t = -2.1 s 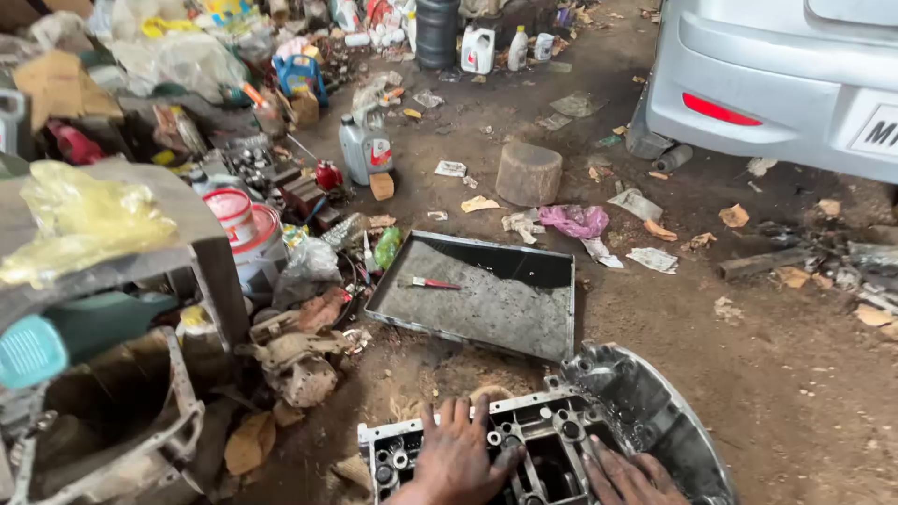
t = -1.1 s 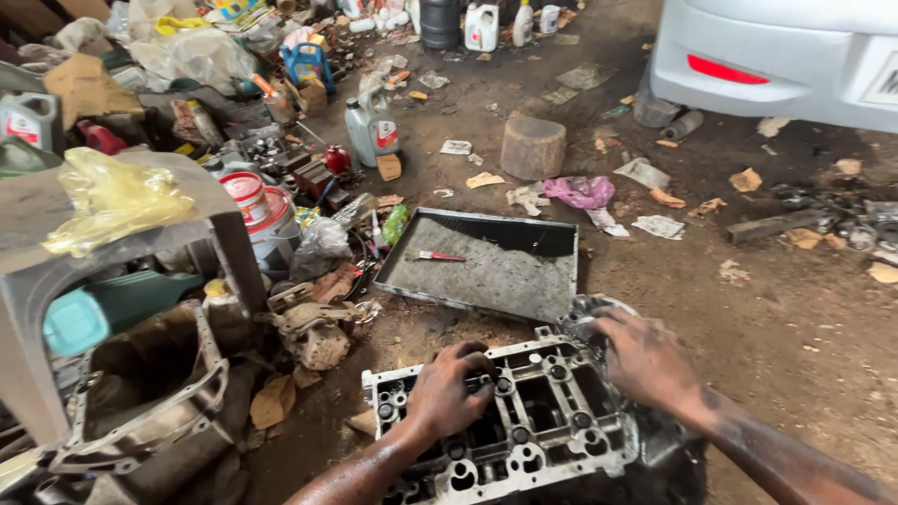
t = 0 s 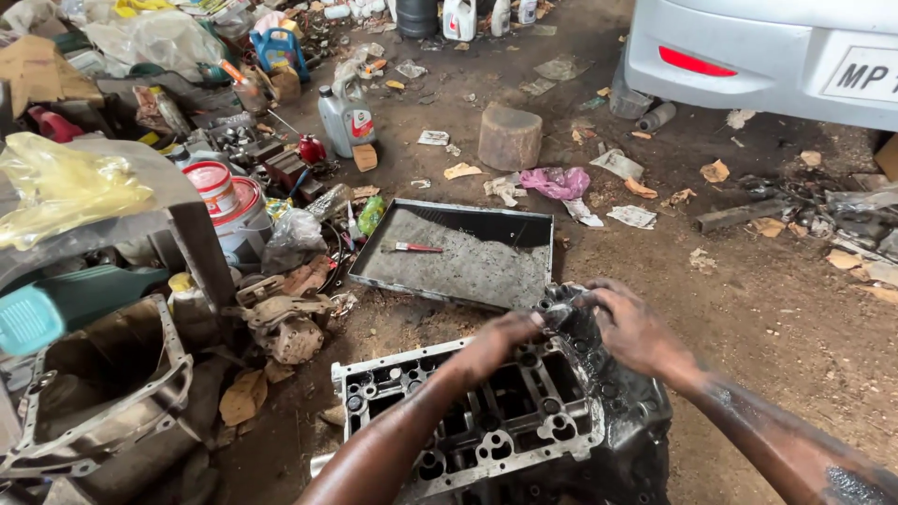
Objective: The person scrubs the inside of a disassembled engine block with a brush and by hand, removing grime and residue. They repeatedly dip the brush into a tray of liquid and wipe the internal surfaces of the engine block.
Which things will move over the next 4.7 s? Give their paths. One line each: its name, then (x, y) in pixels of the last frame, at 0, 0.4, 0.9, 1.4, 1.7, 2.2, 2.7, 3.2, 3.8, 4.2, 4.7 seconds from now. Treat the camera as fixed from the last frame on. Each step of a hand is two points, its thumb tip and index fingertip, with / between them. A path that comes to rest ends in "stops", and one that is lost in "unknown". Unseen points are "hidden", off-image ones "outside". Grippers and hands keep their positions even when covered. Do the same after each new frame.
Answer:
left hand: (549, 332)/(549, 320) (505, 324)/(485, 282) (563, 367)/(563, 325) (537, 328)/(505, 295) (534, 336)/(515, 311) (565, 331)/(541, 301) (558, 323)/(538, 308) (534, 313)/(538, 307) (549, 390)/(575, 379) (537, 369)/(557, 334) (563, 297)/(576, 267)
right hand: (597, 314)/(583, 309) (600, 310)/(591, 293) (598, 312)/(590, 291) (599, 312)/(597, 291) (597, 318)/(599, 324) (601, 303)/(602, 329) (602, 300)/(595, 313) (601, 301)/(597, 308) (592, 298)/(590, 309) (593, 297)/(595, 321) (587, 297)/(591, 311)

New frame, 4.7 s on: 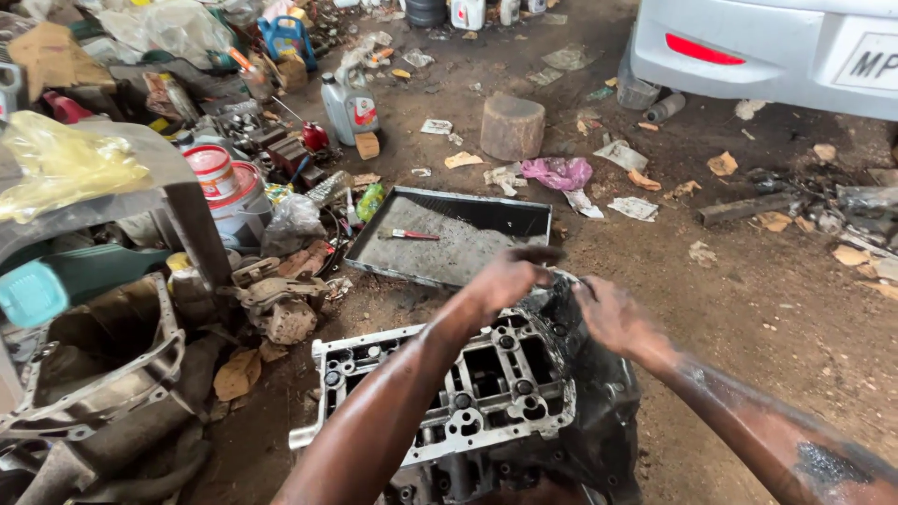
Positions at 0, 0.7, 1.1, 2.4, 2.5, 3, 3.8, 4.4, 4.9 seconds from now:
left hand: (550, 282)/(565, 254) (508, 326)/(507, 314) (509, 331)/(513, 303) (576, 262)/(583, 235) (538, 275)/(551, 271) (544, 348)/(550, 313) (575, 247)/(545, 225) (554, 319)/(571, 324) (597, 421)/(578, 408)

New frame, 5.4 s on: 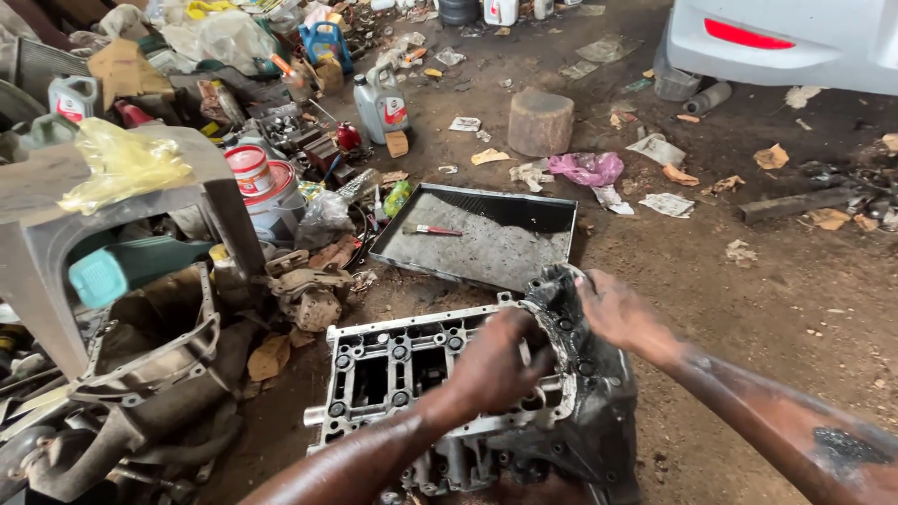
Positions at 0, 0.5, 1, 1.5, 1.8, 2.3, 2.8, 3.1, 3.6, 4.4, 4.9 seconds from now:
metal engine block: (481, 379) (490, 374) (494, 376) (489, 359) (487, 359) (485, 352) (486, 365) (485, 361) (484, 345) (503, 343) (482, 338)
left hand: (540, 362)/(537, 351) (442, 318)/(432, 298) (436, 321)/(427, 324) (431, 317)/(425, 318) (431, 315)/(426, 319) (429, 310)/(431, 305) (441, 308)/(440, 310) (439, 307)/(440, 309) (435, 308)/(445, 291) (439, 307)/(431, 282) (371, 394)/(335, 355)
right hand: (580, 284)/(587, 302) (590, 283)/(599, 300) (599, 293)/(608, 306) (584, 279)/(596, 292) (582, 288)/(592, 306) (583, 276)/(589, 288) (589, 277)/(599, 293) (595, 279)/(604, 294) (567, 282)/(565, 262) (537, 292)/(536, 285) (499, 331)/(512, 318)

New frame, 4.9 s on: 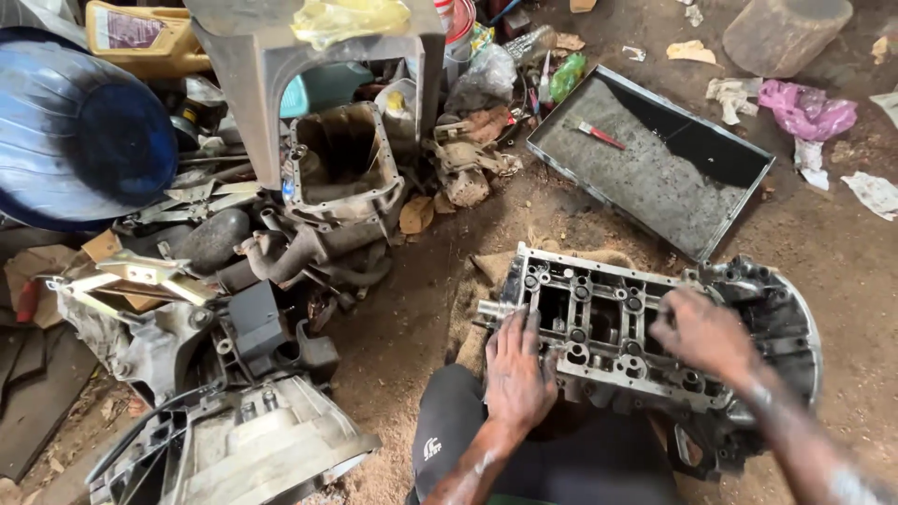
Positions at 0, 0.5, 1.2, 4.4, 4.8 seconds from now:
metal engine block: (652, 337) (648, 348) (643, 348) (646, 354) (671, 338)
pink utility knife: hidden hidden hidden (497, 358) (579, 478)
left hand: (551, 353)/(528, 310) (517, 345)/(508, 309) (514, 347)/(513, 309) (466, 380)/(467, 374) (535, 477)/(540, 466)
right hand: (657, 321)/(671, 312) (592, 454)/(598, 424) (521, 429)/(547, 370) (584, 296)/(604, 292) (603, 432)/(591, 420)

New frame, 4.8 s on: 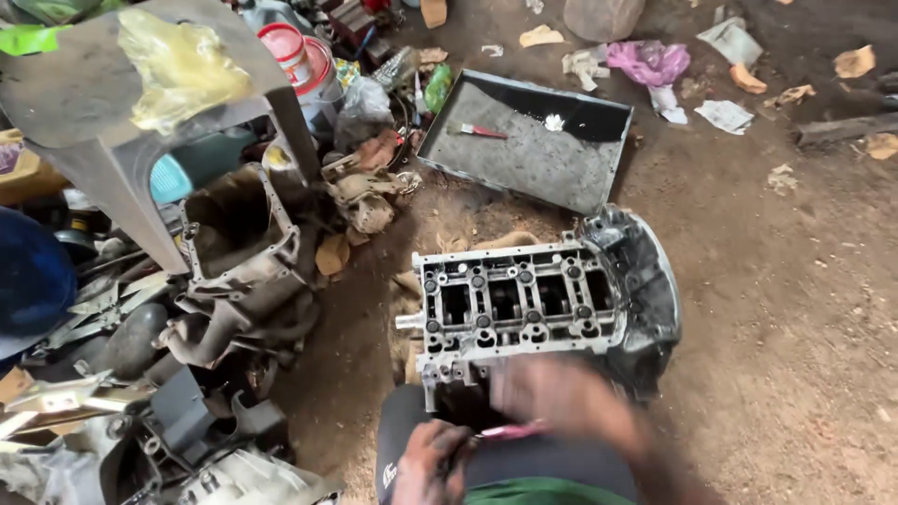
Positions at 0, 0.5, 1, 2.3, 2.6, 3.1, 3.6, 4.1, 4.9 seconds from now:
pink utility knife: (505, 432) (633, 332) (593, 316) (505, 328) (475, 332) (467, 322) (467, 314) (462, 328) (606, 326)
left hand: (470, 448)/(470, 436) (402, 451)/(403, 436) (416, 456)/(405, 435) (390, 470)/(377, 451) (385, 473)/(373, 453) (378, 481)/(361, 467) (382, 484)/(366, 471) (387, 485)/(366, 468) (435, 437)/(420, 413)
right hand: (508, 384)/(502, 380) (632, 355)/(634, 327) (603, 336)/(605, 301) (519, 347)/(510, 311) (491, 350)/(477, 315) (473, 353)/(461, 322) (469, 344)/(457, 313) (462, 347)/(452, 321) (606, 342)/(608, 315)

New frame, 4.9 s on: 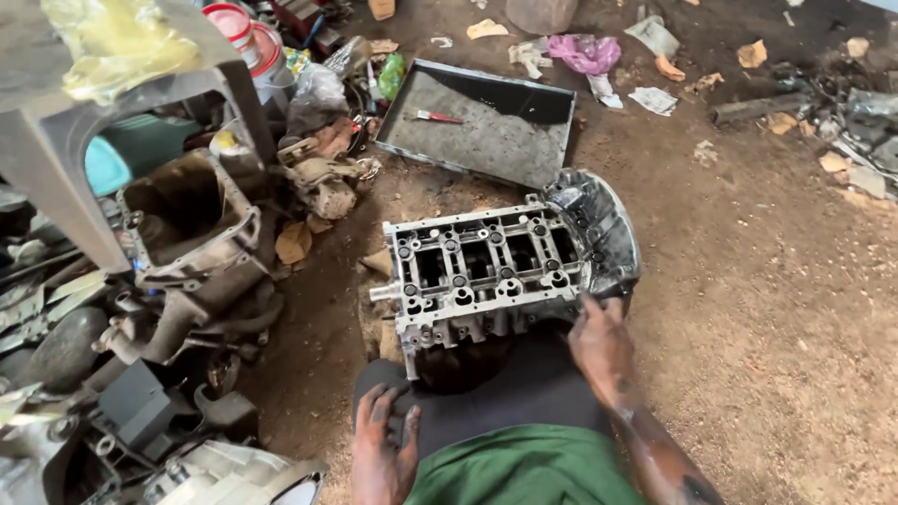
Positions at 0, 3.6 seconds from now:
pink utility knife: (585, 302) (568, 308)
left hand: (416, 413)/(401, 390) (435, 393)/(423, 385)
right hand: (585, 317)/(587, 291) (564, 315)/(575, 300)

